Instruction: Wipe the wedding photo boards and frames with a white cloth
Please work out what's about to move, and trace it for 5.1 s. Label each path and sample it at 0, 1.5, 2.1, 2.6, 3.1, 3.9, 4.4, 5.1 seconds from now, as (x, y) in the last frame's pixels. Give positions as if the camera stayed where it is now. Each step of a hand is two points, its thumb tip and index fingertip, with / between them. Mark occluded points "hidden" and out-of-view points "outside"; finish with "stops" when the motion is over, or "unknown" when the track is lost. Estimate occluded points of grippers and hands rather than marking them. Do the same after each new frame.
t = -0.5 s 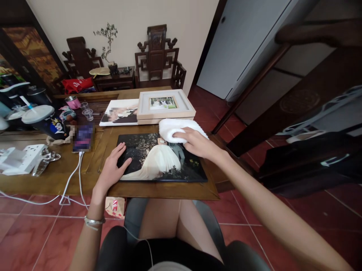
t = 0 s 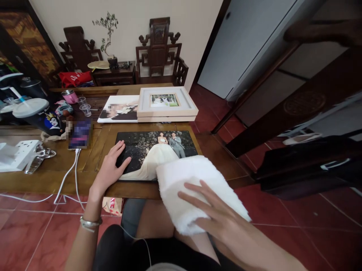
white folded cloth: (197, 193) (161, 138) (156, 135) (164, 171) (152, 136) (149, 150) (185, 158) (140, 131)
left hand: (130, 157)/(128, 144) (125, 155)/(127, 143) (125, 155)/(127, 143) (124, 155)/(126, 143) (123, 154)/(125, 143) (112, 150)/(115, 137) (126, 156)/(128, 143) (126, 155)/(129, 146)
right hand: (207, 216)/(193, 225) (163, 154)/(145, 150) (156, 149)/(141, 144) (174, 192)/(151, 193) (150, 151)/(136, 147) (149, 169)/(134, 167) (186, 179)/(166, 174) (141, 141)/(126, 140)

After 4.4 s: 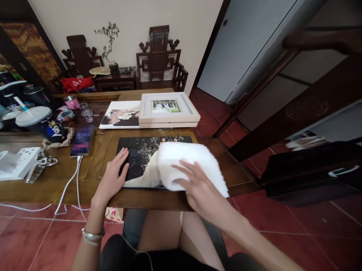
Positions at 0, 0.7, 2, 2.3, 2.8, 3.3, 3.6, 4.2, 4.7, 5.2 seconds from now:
white folded cloth: (189, 166) (143, 138) (193, 153) (204, 197) (183, 134) (198, 191) (177, 143) (184, 191) (166, 134) (173, 185)
right hand: (191, 188)/(170, 183) (144, 148)/(129, 147) (204, 173)/(181, 168) (222, 226)/(205, 235) (191, 148)/(173, 144) (213, 219)/(194, 225) (182, 158)/(163, 154) (197, 218)/(174, 222) (169, 147)/(153, 144) (181, 210)/(161, 211)

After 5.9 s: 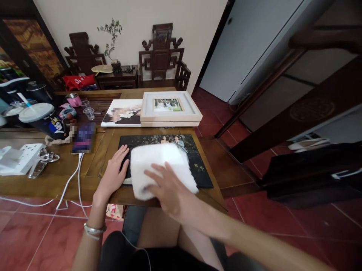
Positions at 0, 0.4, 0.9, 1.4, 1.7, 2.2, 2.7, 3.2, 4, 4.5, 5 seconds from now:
white folded cloth: (161, 169) (161, 153) (148, 181) (148, 137) (139, 136) (192, 142) (185, 157) (196, 167) (193, 146) (200, 166) (188, 138)
left hand: (129, 159)/(131, 149) (129, 160)/(131, 149) (120, 158)/(125, 142) (131, 161)/(134, 152) stops
right hand: (161, 193)/(145, 191) (161, 171)/(144, 166) (148, 207)/(139, 209) (149, 149)/(133, 146) (138, 146)/(124, 146) (196, 160)/(176, 153) (197, 178)/(173, 173) (210, 190)/(184, 187) (205, 163)/(183, 159) (215, 189)/(189, 184) (197, 154)/(177, 149)

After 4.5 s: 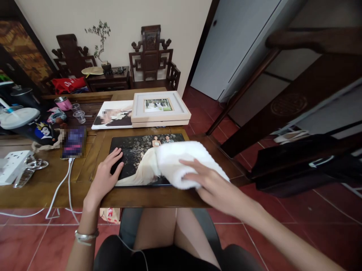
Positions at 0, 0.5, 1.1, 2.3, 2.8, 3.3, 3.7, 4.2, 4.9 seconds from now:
white folded cloth: (189, 164) (177, 138) (181, 161) (158, 132) (165, 189) (148, 135) (155, 185) (143, 133) (172, 159)
right hand: (204, 186)/(179, 183) (186, 152)/(167, 149) (193, 182)/(170, 181) (161, 146)/(146, 143) (168, 211)/(154, 216) (147, 149)/(134, 145) (157, 207)/(144, 213) (142, 143)/(129, 142) (180, 180)/(161, 179)

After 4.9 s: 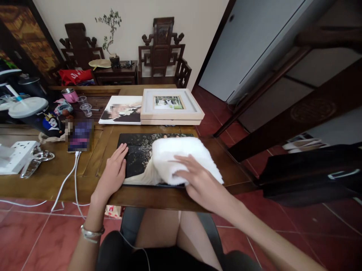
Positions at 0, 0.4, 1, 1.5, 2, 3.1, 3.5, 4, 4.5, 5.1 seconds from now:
white folded cloth: (184, 160) (147, 151) (172, 156) (137, 133) (192, 153) (200, 173) (194, 161) (187, 137) (201, 187) (190, 144)
left hand: (126, 159)/(130, 148) (116, 157)/(119, 140) (131, 160)/(133, 151) (130, 160)/(133, 151) (131, 160)/(133, 149) stops
right hand: (191, 183)/(170, 179) (145, 168)/(131, 166) (180, 176)/(158, 173) (138, 145)/(123, 143) (203, 175)/(180, 168) (217, 200)/(190, 195) (211, 186)/(185, 182) (195, 154)/(176, 150) (216, 216)/(194, 216) (196, 164)/(176, 158)

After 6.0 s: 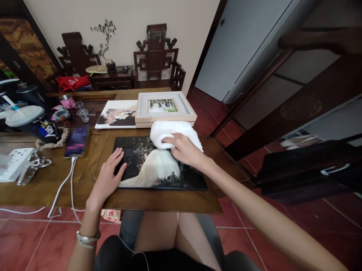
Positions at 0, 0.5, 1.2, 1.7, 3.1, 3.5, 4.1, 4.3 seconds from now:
white folded cloth: (175, 135) (180, 194) (168, 154) (161, 155) (149, 141) (143, 149) (134, 163) (146, 188)
left hand: (127, 164)/(126, 152) (127, 164)/(126, 152) (126, 164)/(126, 153) (126, 164)/(127, 152) (122, 163)/(127, 151) (122, 163)/(127, 151) (103, 161)/(107, 143) (115, 164)/(119, 146)
right hand: (177, 149)/(161, 145) (187, 217)/(173, 225) (169, 172)/(152, 165) (167, 182)/(147, 176) (148, 156)/(133, 151) unknown

